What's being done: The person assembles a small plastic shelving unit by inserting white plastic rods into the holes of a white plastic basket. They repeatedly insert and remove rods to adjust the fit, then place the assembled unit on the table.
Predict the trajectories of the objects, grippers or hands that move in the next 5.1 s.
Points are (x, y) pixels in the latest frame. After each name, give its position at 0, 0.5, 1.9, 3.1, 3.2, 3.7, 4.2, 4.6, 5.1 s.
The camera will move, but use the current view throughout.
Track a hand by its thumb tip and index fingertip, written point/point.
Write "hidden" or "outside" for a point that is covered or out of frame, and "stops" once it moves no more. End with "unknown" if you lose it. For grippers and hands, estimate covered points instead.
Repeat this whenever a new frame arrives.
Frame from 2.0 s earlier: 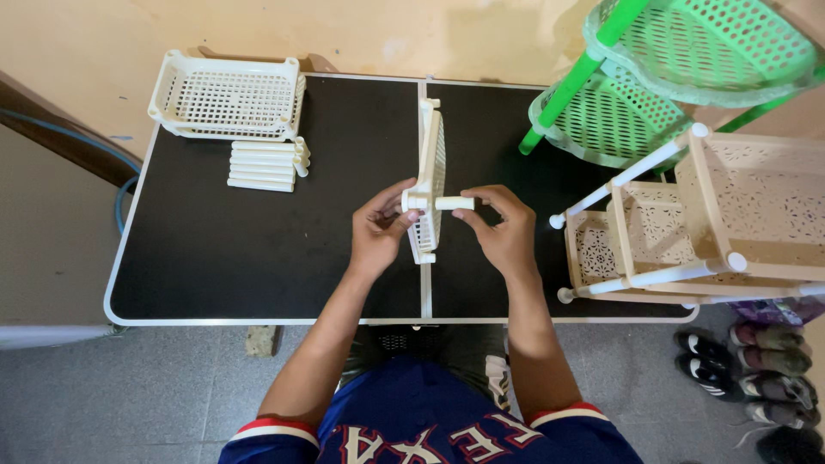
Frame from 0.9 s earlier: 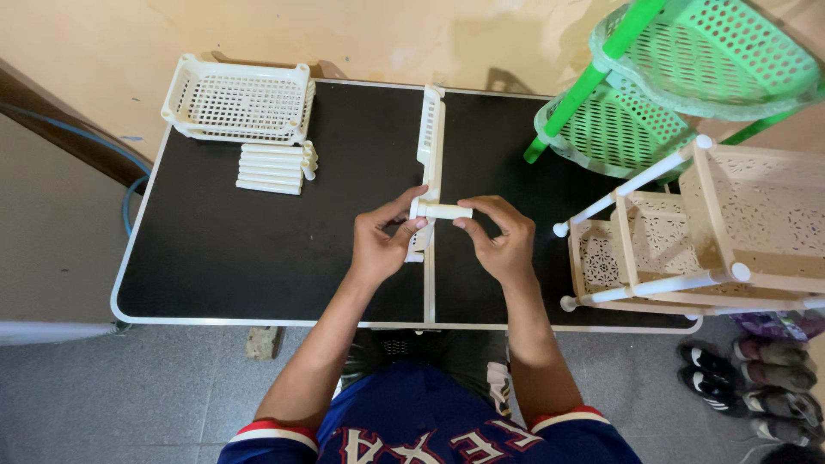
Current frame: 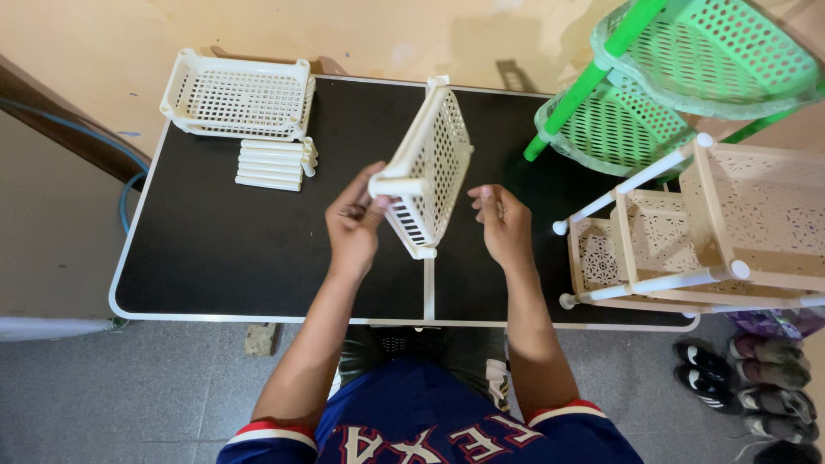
white perforated plastic basket: (429, 168) (436, 177) (436, 207) (430, 203) stops
short white plastic rod: (401, 187) (371, 191) (380, 230) (370, 233) stops
left hand: (389, 196)/(380, 165) (368, 200)/(364, 178) (387, 236)/(367, 217) (288, 220)/(251, 191) (279, 212)/(241, 184) (266, 174)/(257, 151) (270, 158)/(269, 147) (269, 154)/(266, 147) (274, 170)/(260, 155)
right hand: (485, 189)/(473, 197) (466, 205)/(477, 192) (463, 221)/(497, 201) (328, 188)/(326, 164) (311, 182)/(307, 161) (282, 167)/(272, 149) (283, 157)/(273, 140) (283, 161)/(274, 141) (281, 178)/(270, 160)

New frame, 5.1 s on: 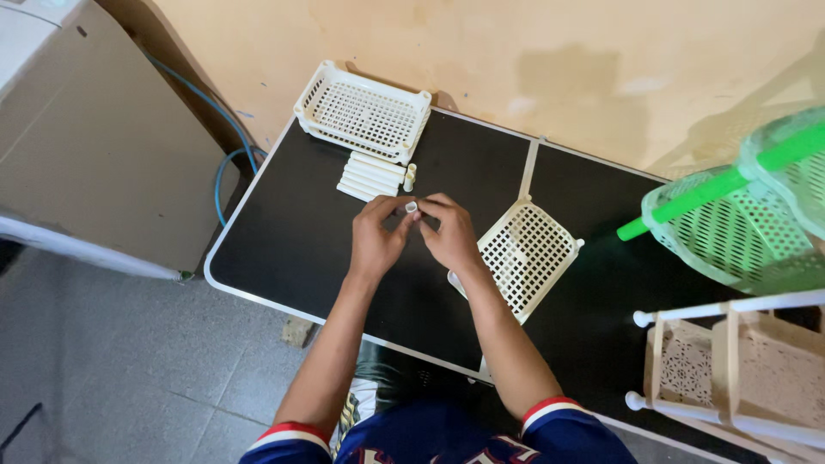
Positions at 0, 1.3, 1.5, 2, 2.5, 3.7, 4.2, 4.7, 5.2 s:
white perforated plastic basket: (520, 259) (520, 259) (515, 267) (517, 251) (506, 234) (541, 229) (538, 238) (556, 226) (551, 218)
short white plastic rod: (458, 278) (458, 278) (458, 275) (468, 224) (486, 184) (583, 184) (587, 192) (612, 181) (599, 179)
short white plastic rod: (411, 208) (547, 292) (542, 300) (532, 286) (558, 283) (548, 293) (549, 295) (559, 295) (534, 276)
left hand: (418, 214)/(412, 197) (469, 263)/(463, 259) (456, 273)/(454, 273) (487, 278)/(488, 257) (518, 282)/(524, 261) (556, 280)/(556, 254) (544, 275)/(562, 260) (569, 302)/(583, 283) (546, 273)/(559, 254)
right hand: (418, 219)/(414, 202) (562, 299)/(567, 294) (557, 306)/(555, 304) (559, 295)/(547, 287) (576, 306)/(582, 282) (586, 323)/(602, 309) (586, 327)/(605, 311) (601, 320)/(610, 308) (592, 310)/(578, 296)

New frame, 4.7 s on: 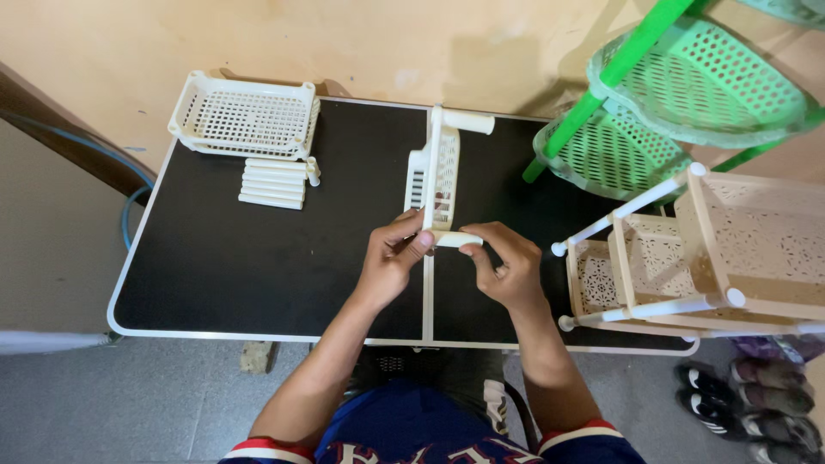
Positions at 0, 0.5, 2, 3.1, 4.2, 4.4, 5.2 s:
white perforated plastic basket: (436, 178) (431, 172) (438, 234) stops
short white plastic rod: (468, 122) (462, 125) (447, 161) stops
short white plastic rod: (459, 240) (437, 231) (384, 187) stops
left hand: (432, 233)/(443, 213) (408, 214)/(420, 195) (417, 252)/(408, 233) (417, 237)/(404, 212) (288, 230)/(275, 215) (282, 213)/(269, 195) (275, 188)/(267, 170)
right hand: (463, 240)/(466, 227) (459, 236)/(449, 229) (473, 232)/(480, 219) (482, 231)/(494, 211) (314, 213)/(309, 192) (300, 194)/(293, 174) (280, 169)/(281, 165)

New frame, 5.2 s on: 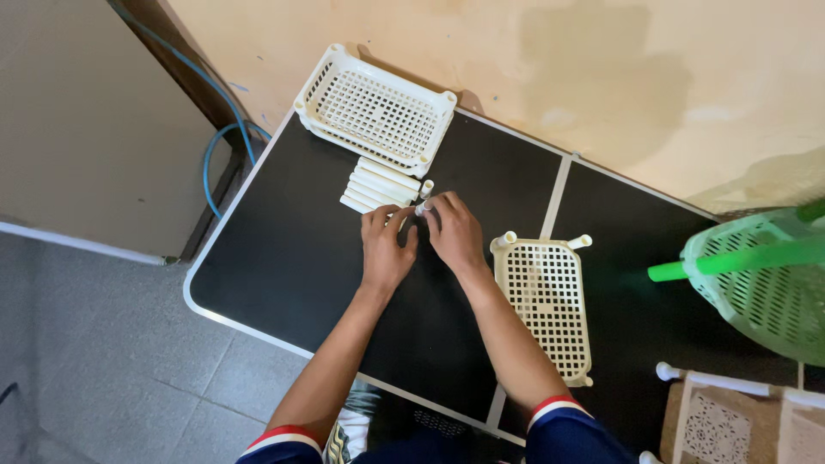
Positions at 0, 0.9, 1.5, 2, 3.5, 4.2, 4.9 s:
white perforated plastic basket: (543, 311) (543, 311) (543, 311) (543, 311) (587, 304) (633, 302) (581, 285)
short white plastic rod: (580, 242) (580, 242) (580, 242) (584, 238) (602, 275) (642, 279) (678, 282)
short white plastic rod: (507, 240) (507, 240) (507, 240) (512, 234) (642, 215) (703, 225) (656, 187)
short white plastic rod: (421, 209) (432, 265) (544, 301) (586, 333) (621, 368) (621, 395) (515, 284)
left hand: (413, 230)/(413, 208) (453, 325)/(447, 310) (575, 379)/(580, 352) (533, 380)/(505, 328) (630, 432)/(648, 388) outside/(691, 463) (541, 345)/(545, 306)
right hand: (426, 211)/(430, 208) (456, 329)/(449, 306) (570, 374)/(589, 350) (603, 377)/(619, 361) (674, 461)/(707, 454) outside (660, 370)/(624, 352)

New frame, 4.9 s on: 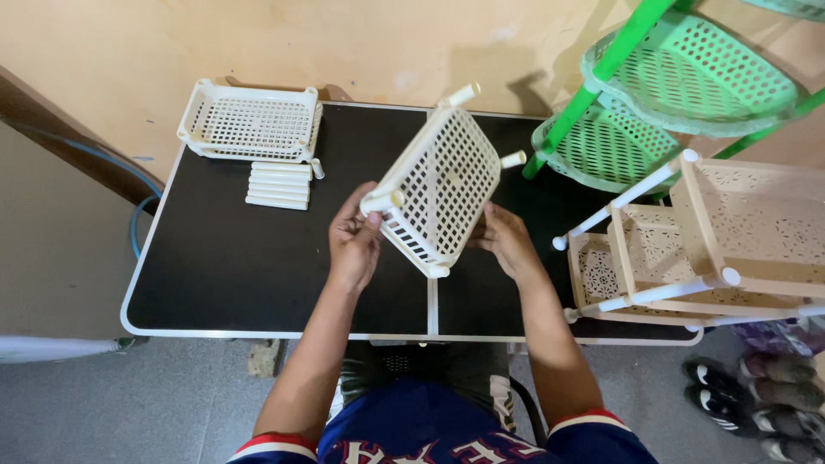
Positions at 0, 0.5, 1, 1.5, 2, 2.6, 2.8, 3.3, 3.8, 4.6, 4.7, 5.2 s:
white perforated plastic basket: (441, 188) (439, 212) (436, 224) stops
short white plastic rod: (513, 160) (503, 176) (491, 183) stops
short white plastic rod: (462, 95) (446, 138) (433, 156) stops
short white plastic rod: (383, 202) (385, 227) (382, 243) (377, 250) (377, 250) (377, 250) (377, 250) (377, 250) (377, 250) (377, 250) (377, 250) hidden
short white plastic rod: (317, 169) (317, 169) (317, 169) (317, 169) (317, 169) (317, 169) (317, 169) (312, 180) (311, 181) (348, 203) (372, 211) (451, 218)
left hand: (378, 211)/(374, 185) (380, 234)/(384, 220) (379, 254)/(381, 239) (392, 246)/(382, 220) (367, 239)/(351, 209) (299, 231)/(282, 206) (295, 215)/(278, 192) (285, 188)/(273, 169) (286, 190)/(275, 172) (336, 214)/(325, 196) (360, 218)/(353, 201) (418, 235)/(412, 215)
right hand: (490, 207)/(470, 211) (464, 224)/(463, 221) (459, 232)/(462, 228) (467, 232)/(503, 210) (425, 214)/(436, 192) (330, 202)/(328, 184) (314, 183)/(310, 167) (292, 163)/(285, 146) (289, 158)/(283, 148) (346, 203)/(345, 190) (373, 213)/(369, 199) (460, 224)/(459, 224)

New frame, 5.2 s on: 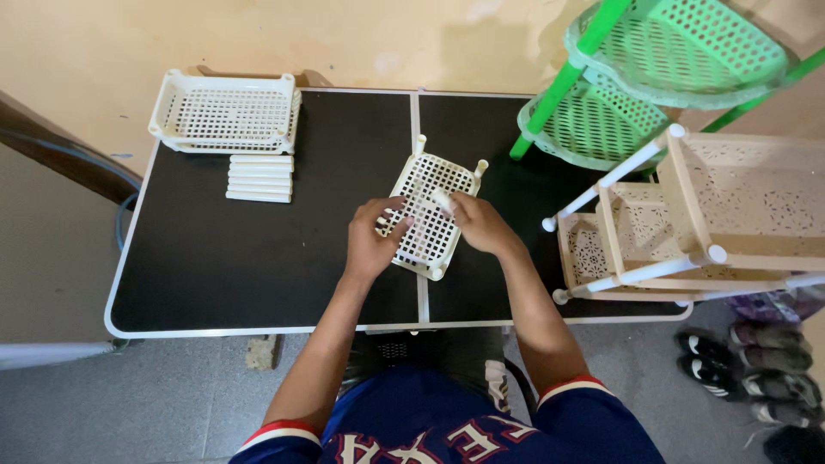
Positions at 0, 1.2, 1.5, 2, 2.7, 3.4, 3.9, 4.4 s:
white perforated plastic basket: (428, 214) (413, 189) (404, 190) (406, 180) (402, 189) (397, 165) (397, 167) (440, 172)
short white plastic rod: (481, 169) (483, 173) (477, 188) (461, 215) (438, 258) (438, 223) (439, 197) hidden
short white plastic rod: (420, 144) (430, 138) (429, 145) (432, 151) (426, 190) (428, 151) (429, 121) (460, 105)
short white plastic rod: hidden (349, 176) (351, 156) (371, 119) (401, 120) (410, 105) (394, 108) (476, 163)
short white plastic rod: (443, 201) (471, 203) (471, 209) (467, 194) (436, 217) (432, 228) (417, 228) (445, 263)
left hand: (410, 222)/(403, 202) (391, 233)/(391, 215) (386, 221)/(388, 204) (391, 206)/(396, 182) (387, 199)/(399, 179) (400, 215)/(403, 182) (384, 211)/(386, 180) (427, 249)/(433, 224)
right hand: (452, 209)/(451, 208) (444, 209)/(459, 217) (473, 198)/(462, 220) (458, 203)/(463, 186) (436, 230)/(439, 207) (428, 234)/(431, 220) (455, 206)/(443, 193) (474, 107)/(456, 139)

